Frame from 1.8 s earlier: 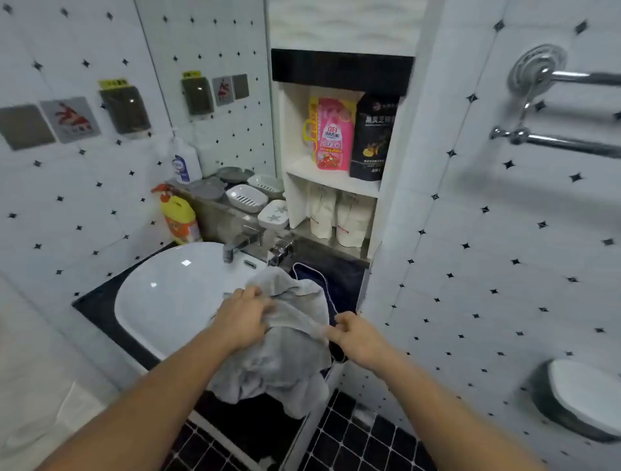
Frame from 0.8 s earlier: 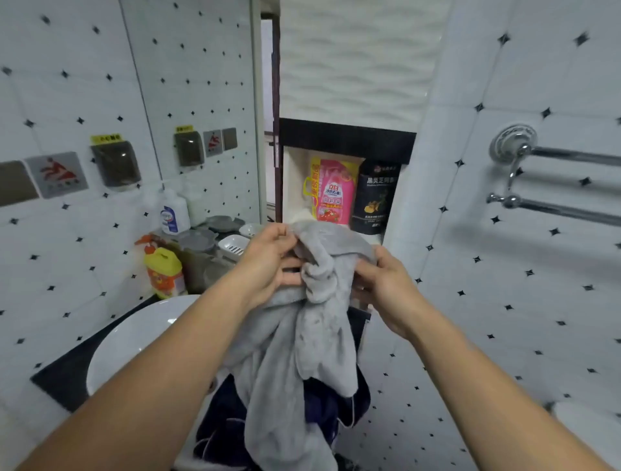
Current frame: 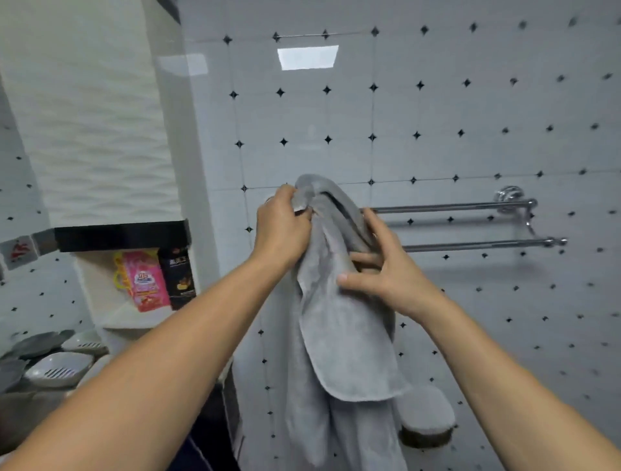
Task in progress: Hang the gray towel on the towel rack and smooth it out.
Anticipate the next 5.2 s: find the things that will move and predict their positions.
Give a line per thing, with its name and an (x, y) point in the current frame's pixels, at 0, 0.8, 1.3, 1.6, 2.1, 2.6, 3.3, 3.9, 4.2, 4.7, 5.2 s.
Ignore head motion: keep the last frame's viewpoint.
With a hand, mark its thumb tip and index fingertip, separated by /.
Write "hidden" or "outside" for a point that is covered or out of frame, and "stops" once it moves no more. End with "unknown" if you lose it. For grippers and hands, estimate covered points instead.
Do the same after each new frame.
gray towel: (342, 335) (363, 341) (375, 356) (379, 357) (347, 313) (324, 352) (365, 362) (328, 350) (315, 354) (326, 358) (351, 365)
left hand: (305, 202)/(302, 206) (333, 287)/(331, 267) (362, 250)/(358, 255) (356, 201)/(354, 210) (345, 134)/(336, 152) (259, 177)/(256, 172) (361, 303)/(355, 281) (313, 244)/(320, 253) (271, 261)/(272, 260) (253, 273)/(252, 256) (263, 281)/(255, 285)
right hand: (336, 278)/(359, 209) (387, 253)/(375, 259) (353, 270)/(353, 281) (373, 299)/(378, 291) (349, 359)/(359, 341) (410, 361)/(428, 366) (338, 240)/(357, 242) (372, 359)/(374, 347) (406, 314)/(433, 314) (407, 291)/(408, 289) (416, 280)/(414, 271)

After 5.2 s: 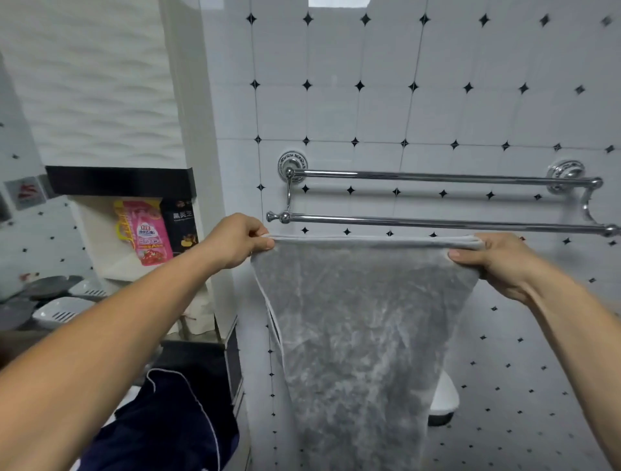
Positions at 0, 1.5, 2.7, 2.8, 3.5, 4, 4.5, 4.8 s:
gray towel: (361, 345) (371, 254) (382, 234) (383, 233) (386, 235) (377, 256) (366, 267) (364, 268)
left hand: (271, 245)/(263, 249) (312, 191)/(308, 182) (318, 169)/(320, 152) (317, 169)/(319, 155) (320, 169)/(320, 178) (303, 228)/(301, 231) (301, 306)/(291, 314) (299, 344)/(286, 350)
right hand: (446, 259)/(444, 250) (454, 190)/(463, 184) (456, 174)/(471, 166) (458, 171)/(463, 179) (451, 192)/(451, 198) (455, 245)/(458, 255) (434, 318)/(442, 334) (428, 357)/(438, 372)

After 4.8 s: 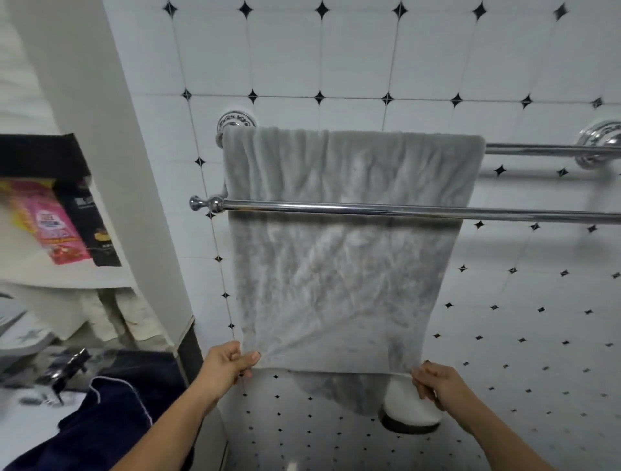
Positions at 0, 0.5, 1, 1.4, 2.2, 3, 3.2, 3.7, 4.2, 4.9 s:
gray towel: (340, 262) (341, 258) (340, 256) (342, 258) (368, 260) (400, 255) (396, 255) (387, 250) (390, 244) (368, 254)
left hand: (258, 356)/(242, 364) (249, 283)/(252, 265) (246, 253)/(246, 248) (261, 268)/(259, 255) (263, 149)/(240, 151) (284, 123)/(296, 134) (290, 118)/(302, 133) (271, 122)/(281, 122) (292, 90)/(305, 103) (268, 122)/(274, 126)
right hand: (413, 369)/(423, 391) (450, 258)/(441, 247) (448, 248)/(444, 256) (442, 265)/(434, 262) (482, 147)/(499, 149) (513, 129)/(510, 141) (531, 128)/(545, 113) (545, 127)/(549, 117) (554, 112)/(556, 111) (557, 136)/(553, 161)

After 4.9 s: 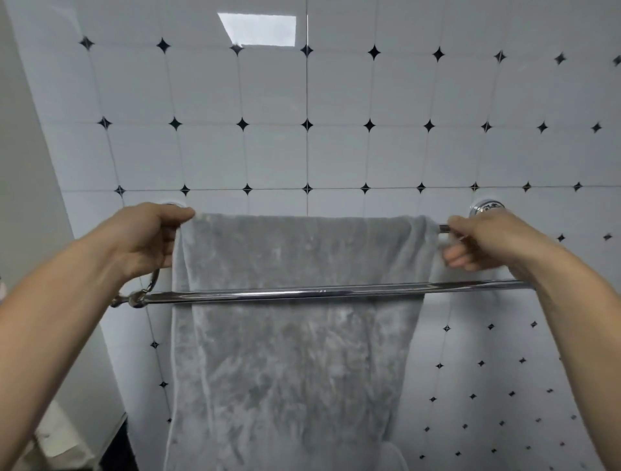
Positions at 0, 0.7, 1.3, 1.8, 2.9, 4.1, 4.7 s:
gray towel: (296, 335) (320, 336) (318, 333) (305, 346) (320, 343) (316, 332) (317, 346)
left hand: (194, 216)/(199, 220) (184, 207)/(186, 213) (189, 217)/(181, 224) (138, 250)/(136, 254) (221, 368)/(223, 372) (279, 455)/(281, 457) outside
right hand: (442, 219)/(444, 238) (428, 225)/(427, 225) (437, 217)/(438, 214) (491, 232)/(482, 263) (393, 387)/(392, 374) (405, 454)/outside outside

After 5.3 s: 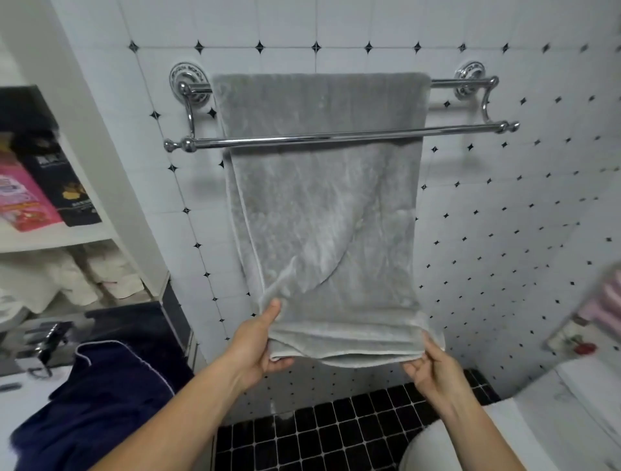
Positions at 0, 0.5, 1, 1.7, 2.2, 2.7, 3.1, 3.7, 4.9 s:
gray towel: (325, 218) (328, 214) (328, 228) (328, 247) hidden hidden hidden (305, 203) (318, 193)
left hand: (282, 300)/(295, 324) (327, 300)/(329, 302) (297, 338)/(291, 330) (275, 362)/(263, 370) unknown
right hand: (417, 335)/(406, 331) (425, 326)/(419, 320) (434, 345)/(437, 334) (428, 365)/(424, 372) unknown

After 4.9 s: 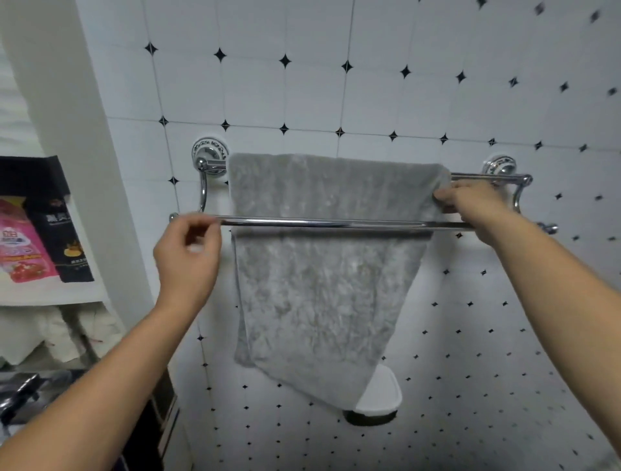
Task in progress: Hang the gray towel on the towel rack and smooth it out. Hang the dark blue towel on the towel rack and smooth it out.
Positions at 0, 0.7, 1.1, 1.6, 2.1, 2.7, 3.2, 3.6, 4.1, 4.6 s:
gray towel: (327, 272) (337, 271) (340, 272) (339, 258) (340, 271) stops
left hand: (213, 227)/(214, 220) (244, 154)/(234, 161) (244, 140)/(227, 144) (241, 171)/(218, 158) (230, 180)/(213, 155) (235, 175)/(241, 151) (233, 169)/(239, 152) (201, 155)/(197, 134) (78, 233)/(81, 214) outside
right hand: (432, 194)/(432, 199) (444, 174)/(445, 174) (441, 156)/(449, 157) (442, 171)/(464, 166) (443, 178)/(459, 171) (441, 183)/(447, 166) (445, 184)/(449, 171) (438, 184)/(446, 189) (317, 200)/(323, 205) outside

